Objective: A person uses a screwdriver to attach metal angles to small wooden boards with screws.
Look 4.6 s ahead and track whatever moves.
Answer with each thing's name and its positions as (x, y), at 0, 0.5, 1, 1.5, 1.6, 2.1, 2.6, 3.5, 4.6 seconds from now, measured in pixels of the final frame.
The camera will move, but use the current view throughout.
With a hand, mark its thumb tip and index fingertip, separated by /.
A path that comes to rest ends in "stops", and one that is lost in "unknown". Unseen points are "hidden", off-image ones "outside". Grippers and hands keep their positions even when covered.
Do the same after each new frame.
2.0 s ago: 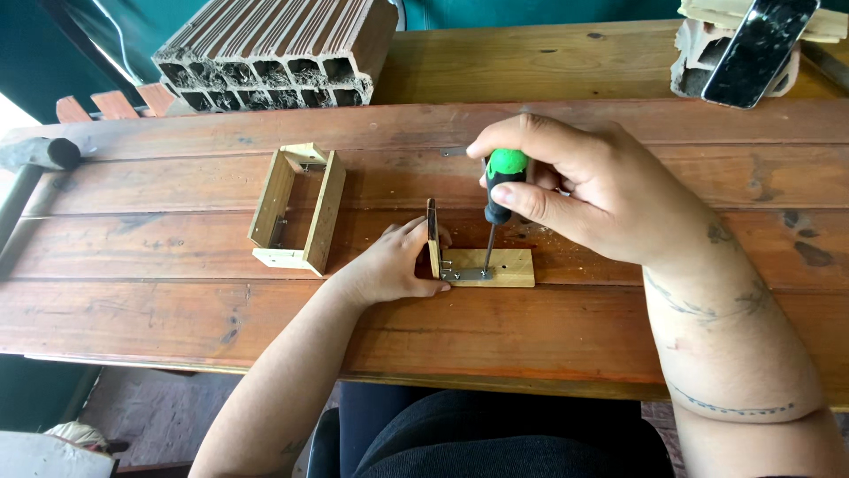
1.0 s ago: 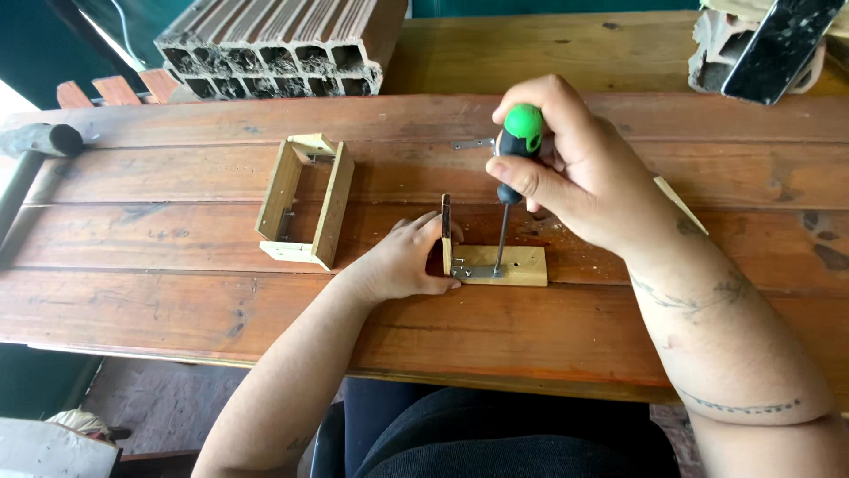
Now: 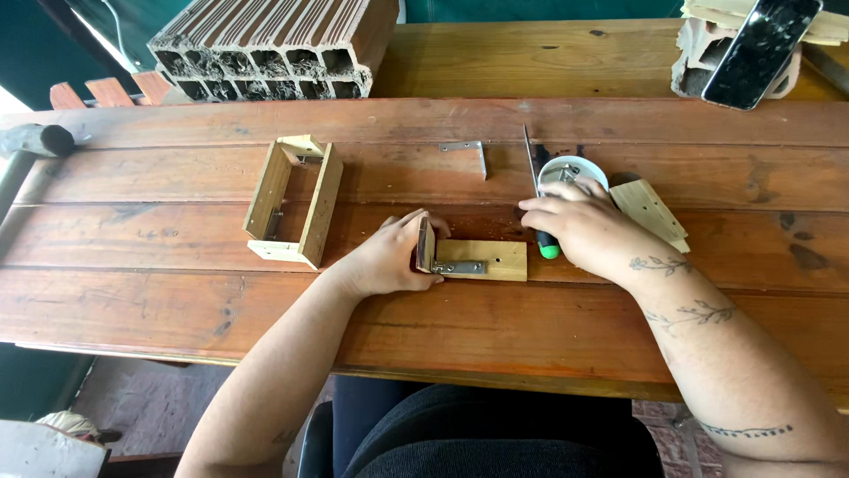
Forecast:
green and black screwdriver: (540, 206) (528, 186) stops
L-shaped assembly of two boards: (459, 256) (457, 252) (452, 249) (444, 230) (443, 217) (412, 185) (408, 179) (406, 178) (373, 169)
left hand: (444, 290)/(436, 231) (449, 278)/(437, 227) (448, 280)/(433, 218) (438, 279)/(440, 197) (429, 258)/(423, 179) (369, 208)/(397, 172) (402, 250)/(400, 189) (379, 249)/(394, 189) (371, 236)/(362, 207)
right hand: (561, 228)/(527, 223) (494, 253)/(482, 231) (491, 254)/(472, 225) (487, 227)/(464, 205) (487, 216)/(465, 192) (452, 178)/(434, 157) (448, 170)/(428, 153) (433, 186)/(410, 157) (429, 199)/(417, 197)

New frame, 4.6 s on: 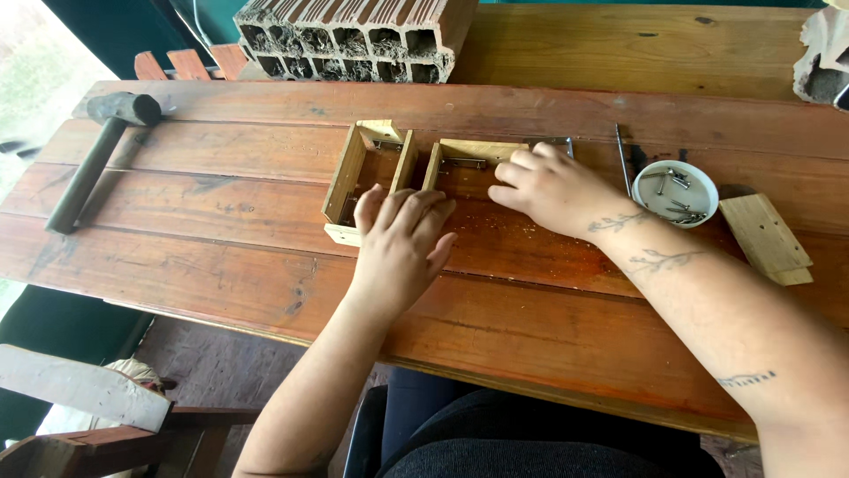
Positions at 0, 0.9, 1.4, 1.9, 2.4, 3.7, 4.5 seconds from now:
small drilled wooden board: (765, 234) (765, 234) (766, 230) (766, 226) (711, 213) (556, 256) (563, 259)
small metal screw: hidden (517, 163) (724, 184) hidden hidden hidden hidden
left hand: (454, 232)/(450, 201) (454, 222)/(454, 208) (622, 251)/(628, 234) (644, 237)/(648, 225) (628, 252)/(616, 190) (541, 301)/(520, 245) (527, 285)/(543, 227)
right hand: (510, 197)/(497, 193) (525, 164)/(522, 158) (738, 190)/(740, 180) (726, 232)/(766, 194) (683, 242)/(721, 155) (666, 213)/(661, 207) (565, 287)/(564, 232)

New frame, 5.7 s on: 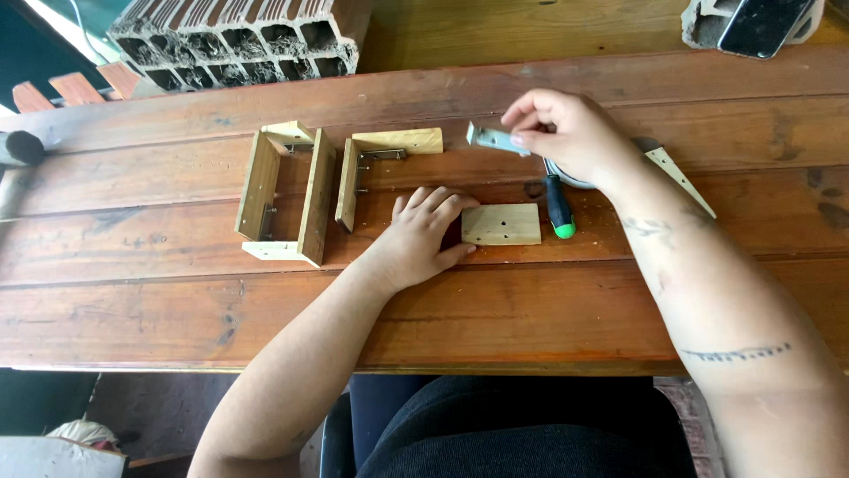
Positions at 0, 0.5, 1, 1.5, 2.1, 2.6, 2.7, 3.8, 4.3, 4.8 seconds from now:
metal angle bracket: (494, 138) (479, 222) (478, 234) (481, 236) stops
small metal screw: hidden hidden hidden hidden hidden hidden hidden hidden (522, 183) (504, 218)
left hand: (471, 251)/(472, 203) (474, 235)/(476, 211) (469, 249)/(470, 223) (474, 248)/(473, 228) stops
right hand: (521, 138)/(506, 126) (506, 209)/(491, 204) (507, 246)/(504, 225) (509, 246)/(511, 229) (517, 247)/(518, 233) (518, 249)/(518, 234) (519, 249)/(519, 234) (604, 163)/(606, 165) (528, 183)/(531, 179) (512, 219)/(507, 212)

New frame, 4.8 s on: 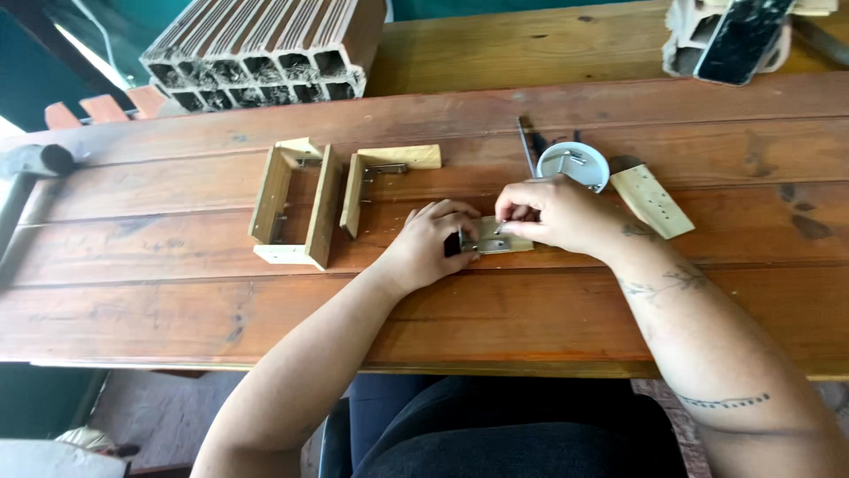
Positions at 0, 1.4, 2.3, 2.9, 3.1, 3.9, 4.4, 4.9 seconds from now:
green and black screwdriver: (533, 173) (533, 173) (533, 173) (533, 173) (541, 196) (528, 164) (487, 162) (480, 169)
small metal screw: (500, 227) (472, 251) (470, 247) (476, 242) (477, 242) (475, 246) stops
right hand: (508, 228)/(503, 221) (484, 245)/(478, 246) (477, 247)/(484, 237) (536, 199)/(529, 194) (567, 213)/(540, 210) (524, 158)/(527, 123) (482, 158)/(491, 101) (467, 176)/(487, 88)

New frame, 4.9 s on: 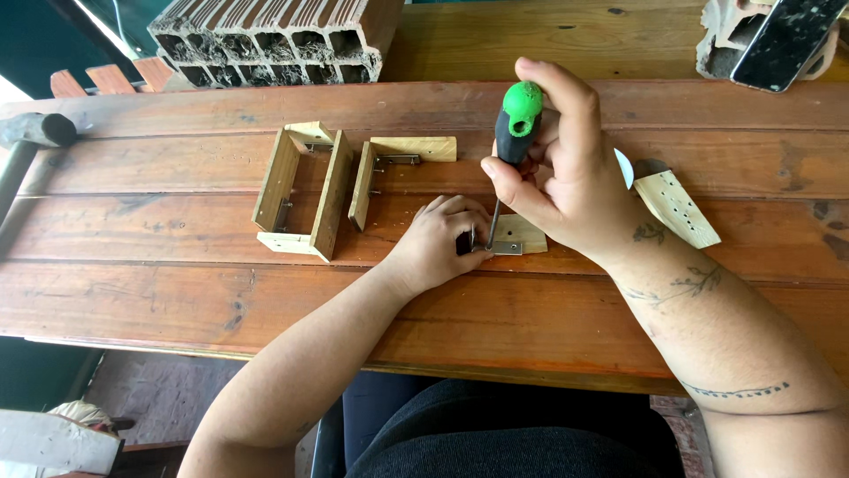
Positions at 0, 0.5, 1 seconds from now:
right hand: (490, 169)/(522, 72) (486, 162)/(526, 67) (507, 155)/(531, 64)

